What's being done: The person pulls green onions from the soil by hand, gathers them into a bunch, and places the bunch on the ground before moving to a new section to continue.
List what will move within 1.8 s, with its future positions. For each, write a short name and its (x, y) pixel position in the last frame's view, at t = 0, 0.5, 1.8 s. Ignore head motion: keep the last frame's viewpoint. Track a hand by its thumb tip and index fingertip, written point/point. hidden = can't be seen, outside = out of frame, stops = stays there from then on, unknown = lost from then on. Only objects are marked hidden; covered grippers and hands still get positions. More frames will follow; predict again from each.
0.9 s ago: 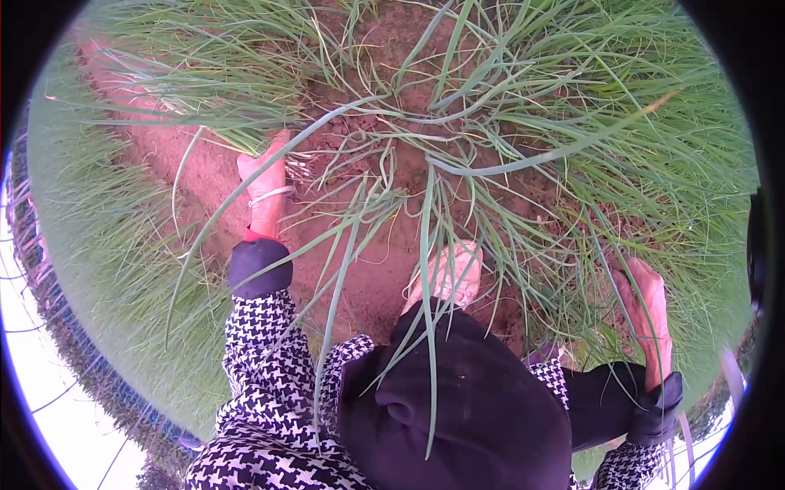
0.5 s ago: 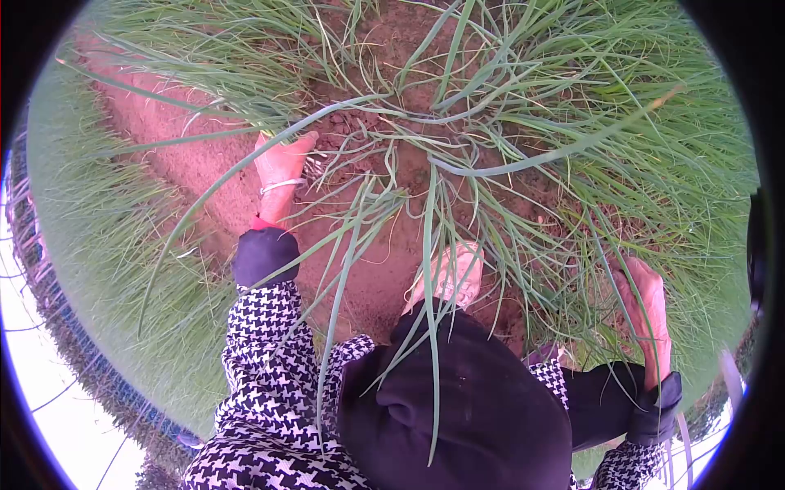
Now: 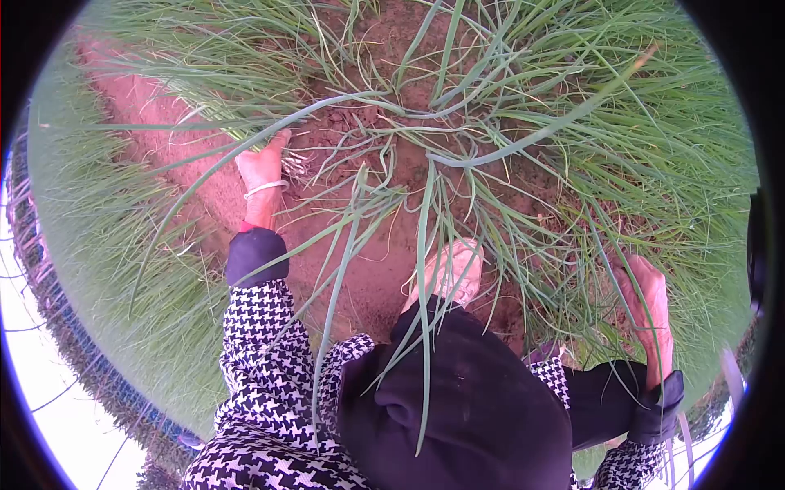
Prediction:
left hand: (286, 128)/(270, 118) (266, 127)/(256, 120) (291, 103)/(283, 94)

